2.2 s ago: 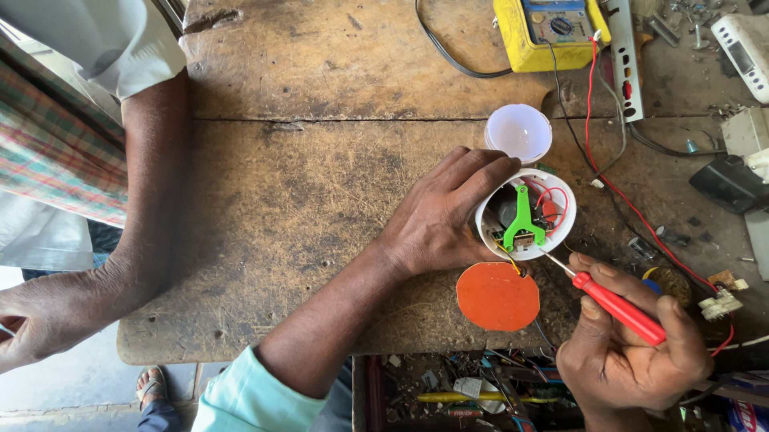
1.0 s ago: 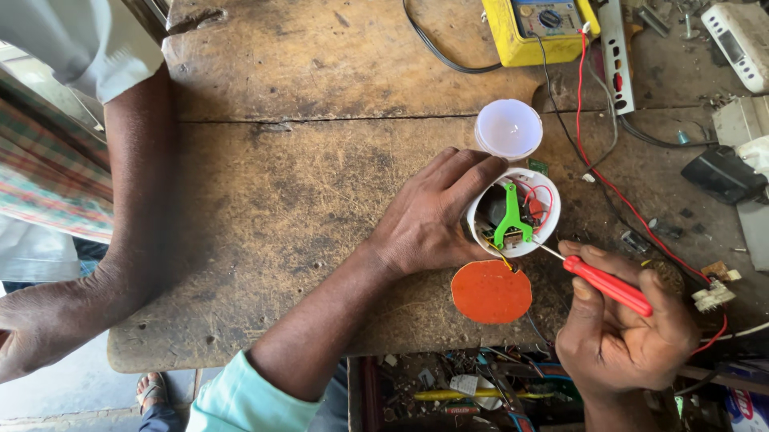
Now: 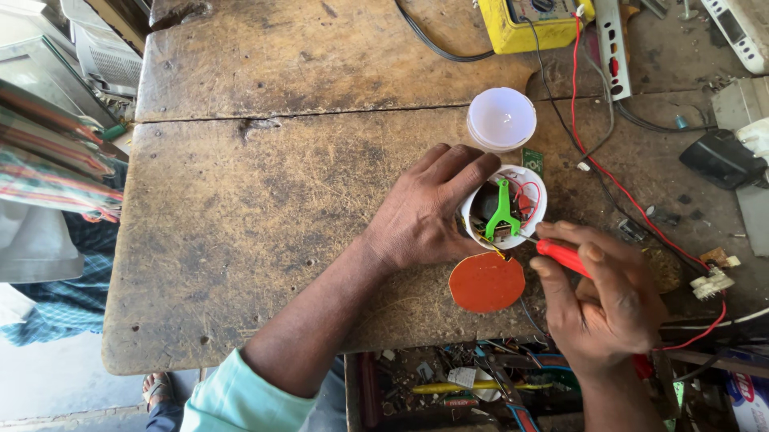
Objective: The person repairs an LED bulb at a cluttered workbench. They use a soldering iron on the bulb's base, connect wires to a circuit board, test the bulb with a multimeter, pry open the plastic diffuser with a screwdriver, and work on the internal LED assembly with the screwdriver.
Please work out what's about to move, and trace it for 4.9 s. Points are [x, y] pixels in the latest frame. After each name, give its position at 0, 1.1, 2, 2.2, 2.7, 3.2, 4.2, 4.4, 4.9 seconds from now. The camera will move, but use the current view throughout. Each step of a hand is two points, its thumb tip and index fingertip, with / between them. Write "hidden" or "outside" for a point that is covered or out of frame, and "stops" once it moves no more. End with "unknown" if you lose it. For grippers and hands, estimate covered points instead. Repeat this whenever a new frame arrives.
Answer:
red-handled screwdriver: [567, 258] [559, 256] [563, 243] [571, 241] [568, 243] [566, 235] [578, 228] [576, 230] [591, 221]
white bulb housing with green bracket: [505, 208] [500, 207] [500, 196] [501, 194] [503, 197] [502, 195] [502, 192] stops
left hand: [496, 248]/[496, 162] [495, 251]/[492, 160] [496, 244]/[487, 146] [497, 242]/[488, 144] [498, 242]/[490, 145] [500, 243]/[490, 144] [499, 238]/[487, 140] stops
right hand: [542, 257]/[587, 242] [542, 252]/[577, 245] [556, 249]/[598, 218] [564, 240]/[605, 212] [555, 238]/[594, 216] [556, 247]/[603, 217] [576, 235]/[616, 194] [567, 230]/[614, 195] [588, 226]/[643, 193]

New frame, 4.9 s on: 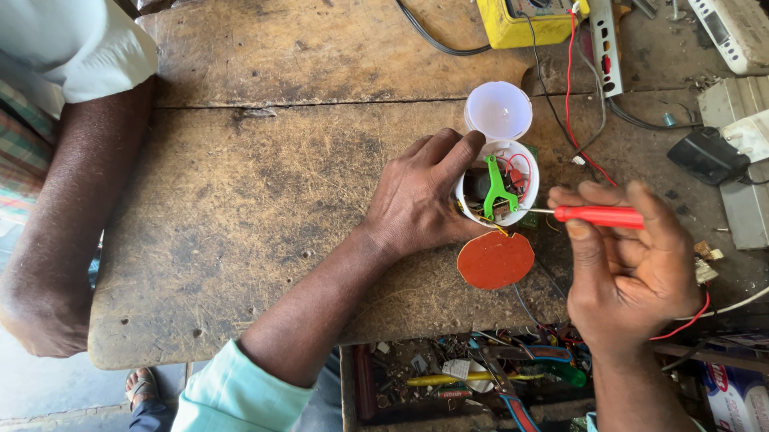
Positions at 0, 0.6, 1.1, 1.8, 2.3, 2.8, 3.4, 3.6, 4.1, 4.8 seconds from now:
red-handled screwdriver: [584, 215] [563, 222] [542, 219] [546, 219] [545, 221] [581, 262] [559, 288] [551, 296] [580, 265] [549, 255]
round orange LED board: [495, 259] [495, 259] [495, 259] [495, 259] [495, 259] [495, 259] [496, 262] [479, 269] [501, 261] [501, 261]
left hand: [498, 233]/[482, 133] [500, 229]/[486, 136] [499, 230]/[489, 134] [497, 232]/[489, 141] [498, 231]/[488, 139] [501, 233]/[479, 137] [499, 232]/[499, 132] [493, 237]/[504, 140] stops
right hand: [581, 220]/[635, 187] [531, 216]/[541, 205] [518, 226]/[534, 213] [519, 230]/[533, 213] [521, 232]/[531, 214] [559, 263]/[566, 249] [524, 273]/[534, 248] [519, 281]/[531, 255] [583, 266]/[625, 251] [556, 261]/[583, 238]

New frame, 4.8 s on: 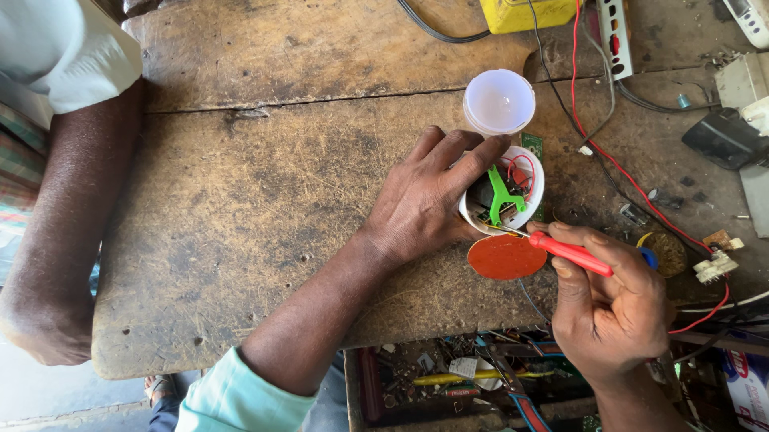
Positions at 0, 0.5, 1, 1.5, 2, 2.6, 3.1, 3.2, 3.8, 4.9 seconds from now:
red-handled screwdriver: [556, 248] [540, 259] [536, 258] [539, 255] [545, 257] [543, 252] [553, 253] [548, 255] [543, 257] [552, 253]
right hand: [564, 255]/[592, 230] [536, 266]/[567, 251] [528, 259]/[556, 256] [538, 247]/[557, 241] [540, 264]/[574, 238] [542, 271]/[570, 255] [560, 257]/[583, 236] [557, 260]/[582, 242] [546, 262]/[564, 257] [550, 260]/[591, 243]

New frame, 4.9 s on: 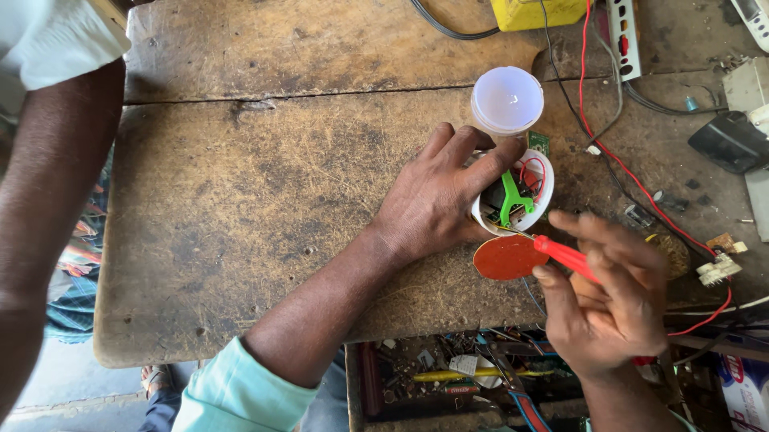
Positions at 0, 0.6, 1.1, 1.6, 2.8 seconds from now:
red-handled screwdriver: [556, 252] [582, 245] [566, 241] [557, 234] [544, 229]
right hand: [554, 259]/[596, 243] [588, 257]/[638, 231] [530, 226]/[535, 216] [523, 224]/[529, 216] [518, 234]/[531, 218]

